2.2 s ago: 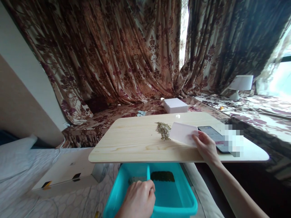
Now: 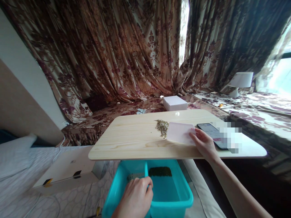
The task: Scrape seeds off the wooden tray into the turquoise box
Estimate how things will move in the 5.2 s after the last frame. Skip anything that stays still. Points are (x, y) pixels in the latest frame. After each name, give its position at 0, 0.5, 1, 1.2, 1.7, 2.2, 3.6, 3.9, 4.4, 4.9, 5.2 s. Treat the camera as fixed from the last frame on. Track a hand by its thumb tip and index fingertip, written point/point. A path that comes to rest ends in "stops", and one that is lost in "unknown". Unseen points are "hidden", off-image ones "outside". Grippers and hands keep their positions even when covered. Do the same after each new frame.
translucent white plastic scraper: (181, 133) (181, 133) (183, 132) (183, 133) (181, 134) (181, 133) (178, 134) (178, 145) (178, 133) (177, 134) (173, 134)
right hand: (189, 132)/(190, 129) (189, 132)/(191, 129) (193, 132)/(193, 128) (192, 132)/(192, 129) (189, 133)/(190, 129) (190, 132)/(190, 129) (187, 134)/(187, 130) (188, 144)/(186, 140) (185, 134)/(186, 131) (184, 135)/(185, 131) (182, 135)/(182, 133)

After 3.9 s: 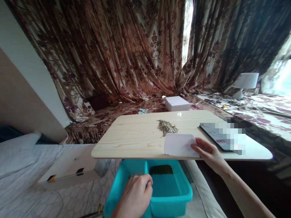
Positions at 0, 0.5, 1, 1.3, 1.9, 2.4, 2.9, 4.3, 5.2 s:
translucent white plastic scraper: (181, 145) (180, 133) (180, 134) (176, 135) (179, 145) (190, 135) (189, 135) (183, 133) (189, 134)
turquoise two-compartment box: (148, 187) (148, 187) (148, 187) (148, 187) (148, 188) (162, 189) stops
left hand: (148, 181)/(153, 186) (148, 183)/(153, 187) (148, 183)/(153, 187) (148, 184)/(153, 188) (150, 184)/(155, 188) (166, 190)/(168, 196) (175, 208)/(169, 195) (163, 187)/(168, 186) (163, 188)/(168, 188)
right hand: (191, 144)/(189, 141) (188, 134)/(189, 132) (187, 135)/(188, 132) (184, 136)/(184, 133) (190, 145)/(189, 141) (199, 136)/(199, 133) (199, 137)/(200, 134) (191, 133)/(191, 130) (199, 135)/(199, 131)

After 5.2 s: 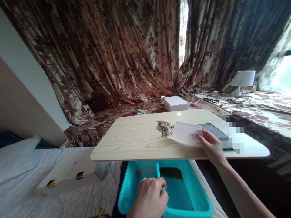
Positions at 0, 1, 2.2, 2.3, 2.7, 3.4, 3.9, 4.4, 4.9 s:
translucent white plastic scraper: (187, 134) (184, 138) (183, 130) (184, 129) (184, 130) (180, 130) stops
turquoise two-compartment box: (161, 190) (180, 189) (169, 188) (166, 188) (166, 189) (152, 185) stops
left hand: (162, 188)/(167, 189) (183, 188)/(182, 192) (168, 187)/(172, 189) (163, 188)/(169, 190) (163, 186)/(169, 190) (151, 185)/(156, 186) (151, 186)/(157, 188) stops
right hand: (197, 134)/(196, 130) (191, 139)/(193, 137) (191, 131)/(192, 129) (192, 129)/(193, 127) (192, 131)/(193, 127) (188, 130)/(188, 127) stops

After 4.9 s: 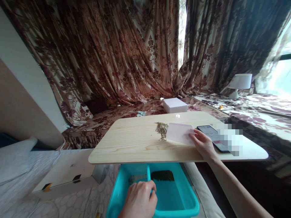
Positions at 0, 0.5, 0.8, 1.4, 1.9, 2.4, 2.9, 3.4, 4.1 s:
translucent white plastic scraper: (180, 134) (179, 135) (178, 135) (178, 134) (179, 134) (177, 135) (178, 136) (177, 136) (174, 137)
left hand: (151, 191)/(156, 193) (151, 191)/(156, 192) (151, 191)/(156, 192) (150, 191)/(156, 192) (150, 191)/(156, 192) (150, 191)/(156, 191) (146, 189)/(153, 189) stops
right hand: (188, 133)/(188, 130) (187, 134)/(187, 130) (187, 134)/(187, 130) (186, 134)/(186, 130) (187, 133)/(187, 130) (186, 134)/(185, 131) (186, 136)/(186, 133) (184, 136)/(185, 133) (182, 137)/(182, 134)

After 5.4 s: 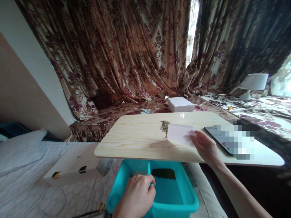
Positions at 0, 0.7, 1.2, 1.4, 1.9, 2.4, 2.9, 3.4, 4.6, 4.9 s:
translucent white plastic scraper: (181, 134) (182, 144) (175, 139) (177, 151) (182, 134) (181, 134) (180, 136) (178, 140) (175, 140) (179, 142)
right hand: (189, 135)/(190, 132) (193, 144)/(192, 140) (184, 139)/(184, 138) (188, 147)/(186, 144) (189, 133)/(191, 132) (188, 135)/(189, 133) (188, 136)/(190, 134) (186, 139)/(188, 138) (183, 139)/(184, 139) (189, 142)/(188, 140)

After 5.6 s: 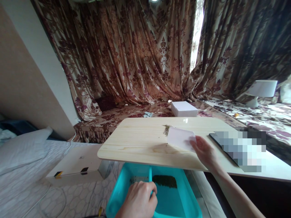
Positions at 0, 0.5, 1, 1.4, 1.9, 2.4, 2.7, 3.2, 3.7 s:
translucent white plastic scraper: (181, 139) (181, 140) (178, 147) (189, 153) (201, 143) (191, 144) (185, 154) (198, 139) (194, 139)
turquoise two-compartment box: (153, 194) (153, 194) (152, 194) (152, 189) (180, 192) (186, 193) (186, 196) (169, 195) (160, 194)
left hand: (150, 193)/(156, 193) (150, 193)/(157, 193) (150, 193)/(156, 194) (151, 193)/(156, 193) (179, 199)/(183, 203) (186, 201)/(185, 205) (188, 203)/(186, 205) (167, 193)/(170, 199) (159, 194)/(164, 198)
right hand: (189, 140)/(190, 138) (188, 140)/(189, 139) (188, 148)/(187, 146) (202, 153)/(201, 150) (210, 147)/(211, 144) (200, 145)/(201, 143) (197, 156)/(196, 154) (208, 141)/(209, 139) (204, 141)/(203, 138)

